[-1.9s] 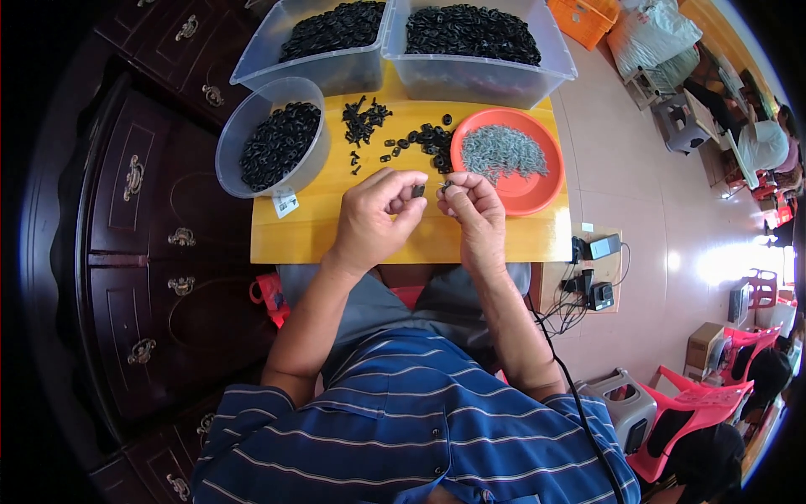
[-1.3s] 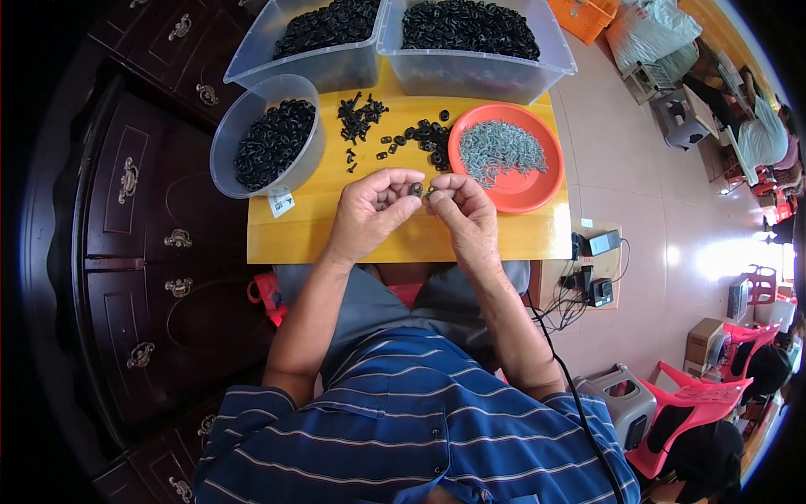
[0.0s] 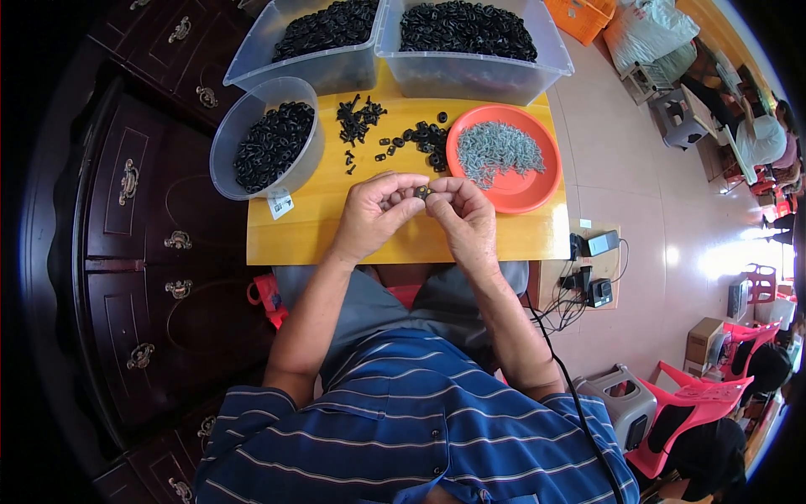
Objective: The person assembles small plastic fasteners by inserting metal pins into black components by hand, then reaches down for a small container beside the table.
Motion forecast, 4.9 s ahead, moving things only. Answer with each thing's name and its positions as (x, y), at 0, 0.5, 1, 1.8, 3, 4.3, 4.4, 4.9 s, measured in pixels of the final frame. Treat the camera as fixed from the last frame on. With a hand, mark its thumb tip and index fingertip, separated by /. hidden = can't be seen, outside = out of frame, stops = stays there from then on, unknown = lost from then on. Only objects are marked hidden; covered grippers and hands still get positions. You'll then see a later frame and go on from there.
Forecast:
black oval plastic cap: (419, 192) (422, 195) (424, 196) (421, 198) (409, 204) hidden hidden hidden
black plastic fastener base: (428, 192) (424, 196) (427, 198) (424, 199) (413, 205) hidden hidden hidden
black plastic fastener base: (380, 157) (380, 157) (380, 157) (380, 157) (380, 157) (408, 176) (413, 180) (430, 194)
left hand: (419, 205)/(424, 183) (424, 214)/(434, 178) (429, 205)/(431, 179) (425, 207)/(427, 184) (411, 211)/(420, 200) (399, 179)/(400, 174) (403, 182)/(404, 177) (422, 192)/(429, 187)
right hand: (431, 196)/(432, 186) (431, 193)/(424, 197) (439, 190)/(432, 194) (437, 191)/(426, 199) (424, 205)/(420, 214) (414, 204)/(413, 208) (418, 199)/(414, 204) (429, 192)/(425, 194)

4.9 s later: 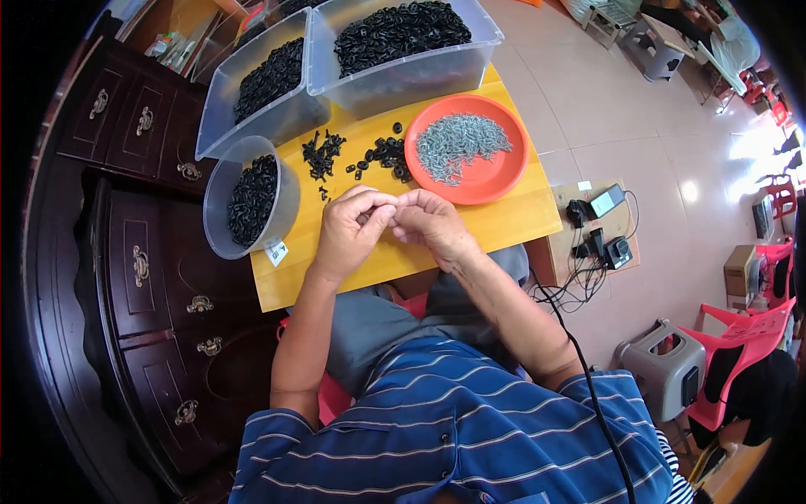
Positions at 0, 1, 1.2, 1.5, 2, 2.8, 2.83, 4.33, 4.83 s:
left hand: (389, 209)/(393, 201) (440, 204)/(441, 187) (440, 204)/(438, 192) (438, 197)/(439, 190) (436, 193)/(432, 186) (366, 212)/(367, 209) (365, 214)/(367, 210) (384, 221)/(381, 199) (363, 194)/(358, 177)
right hand: (398, 206)/(397, 208) (394, 307)/(383, 305) (394, 302)/(383, 299) (394, 300)/(383, 297) (395, 299)/(383, 296) (392, 227)/(389, 221) (394, 222)/(391, 216) (399, 219)/(401, 207) (411, 200)/(412, 188)

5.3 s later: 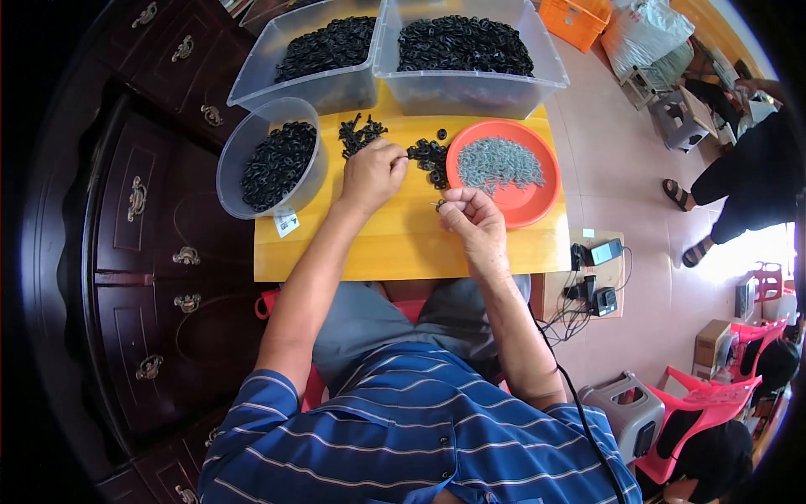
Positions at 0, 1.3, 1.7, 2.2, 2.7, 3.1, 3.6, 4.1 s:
black plastic fastener base: (441, 204) (437, 209) (455, 197) (456, 197) (453, 196) (434, 210) stops
black oval plastic cap: hidden (420, 202) (432, 214) (463, 246) (437, 227) (415, 205) (420, 204) (423, 206)
left hand: (404, 161)/(404, 157) (422, 214)/(425, 190) (429, 221)/(437, 202) (463, 256)/(471, 243) (435, 234)/(431, 221) (407, 204)/(416, 195) (412, 204)/(420, 191) (416, 205)/(423, 194)
right hand: (446, 206)/(447, 195) (444, 205)/(445, 196) (463, 199)/(464, 189) (463, 198)/(464, 191) (462, 198)/(465, 191) (440, 209)/(442, 200) stops

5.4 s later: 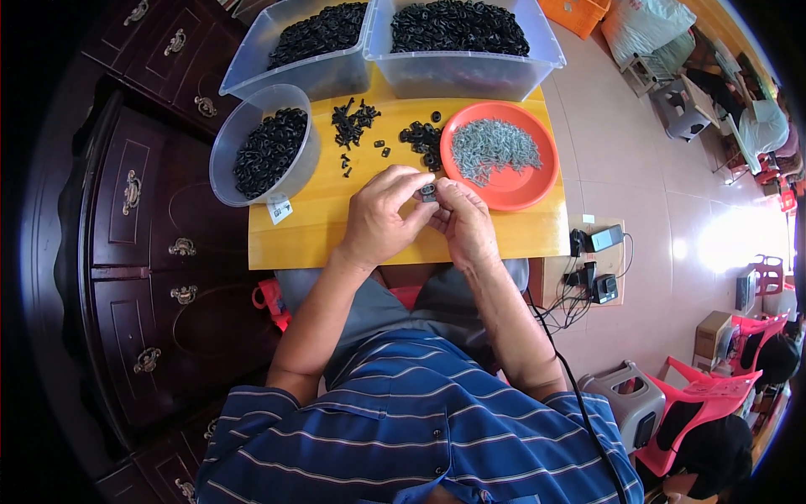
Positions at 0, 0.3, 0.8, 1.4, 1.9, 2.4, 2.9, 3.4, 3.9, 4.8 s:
left hand: (431, 205)/(430, 177) (429, 203)/(430, 179) (429, 202)/(428, 182) (427, 198)/(427, 183) (429, 192)/(432, 176) (421, 204)/(423, 195) (322, 69)/(309, 30) (426, 174)/(430, 155) (406, 171)/(407, 163) (438, 188)/(437, 179)
right hand: (446, 181)/(435, 186) (442, 181)/(433, 191) (439, 185)/(432, 198) (437, 187)/(429, 199) (443, 182)/(432, 188) (430, 198)/(424, 205) (415, 212)/(417, 214) (416, 218)/(420, 216) (419, 216)/(421, 214) (417, 258)/(430, 268)

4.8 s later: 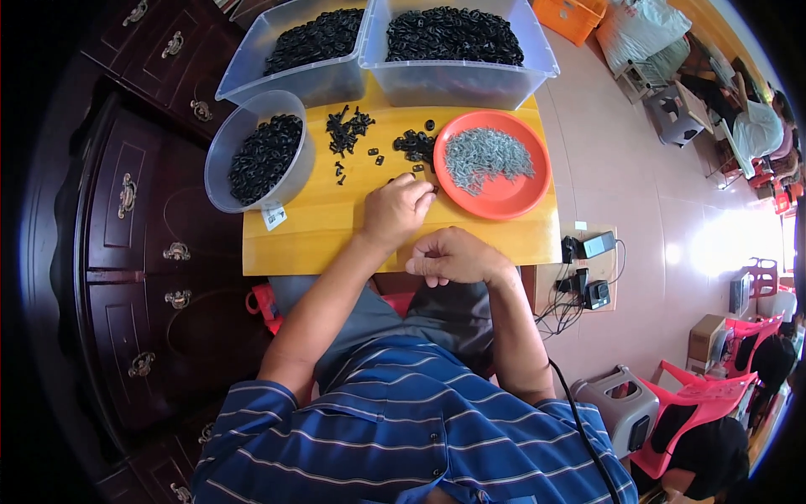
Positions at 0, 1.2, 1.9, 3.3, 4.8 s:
black plastic fastener base: (435, 190) (421, 193) (532, 170) (510, 171) (452, 180)
left hand: (431, 196)/(430, 187) (412, 190)/(417, 190) (464, 215)/(471, 191) (451, 209)/(454, 198) (443, 168)/(444, 178)
right hand: (410, 266)/(423, 275) (421, 199)/(419, 206) (543, 168)/(543, 175) (523, 168)/(523, 173) (463, 181)/(461, 176)

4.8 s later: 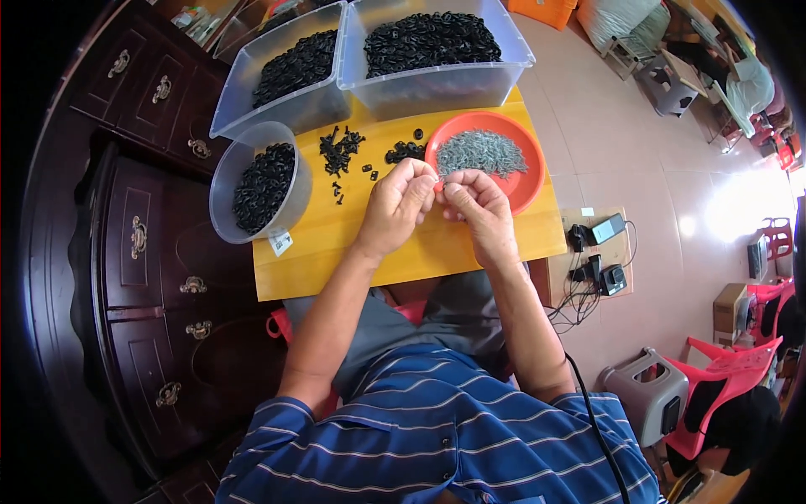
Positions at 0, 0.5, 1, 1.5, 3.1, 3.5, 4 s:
black plastic fastener base: (443, 185) (433, 191) (433, 196) (420, 199) (423, 202) (428, 195) (430, 196)
small silver metal pin: (437, 180) (432, 186) (433, 194) (417, 195) (420, 201) (425, 194) (427, 194)
left hand: (431, 175)/(435, 185) (428, 184)/(430, 197) (426, 202)/(428, 196) (410, 199)/(410, 199) (413, 201)/(413, 203) (378, 193)/(376, 183) (391, 200)/(388, 189)
right hand: (454, 185)/(452, 180) (439, 196)/(439, 193) (440, 195)/(438, 197) (430, 200)/(425, 200) (428, 202)/(431, 194) (437, 196)/(440, 190) (437, 195)/(439, 188)

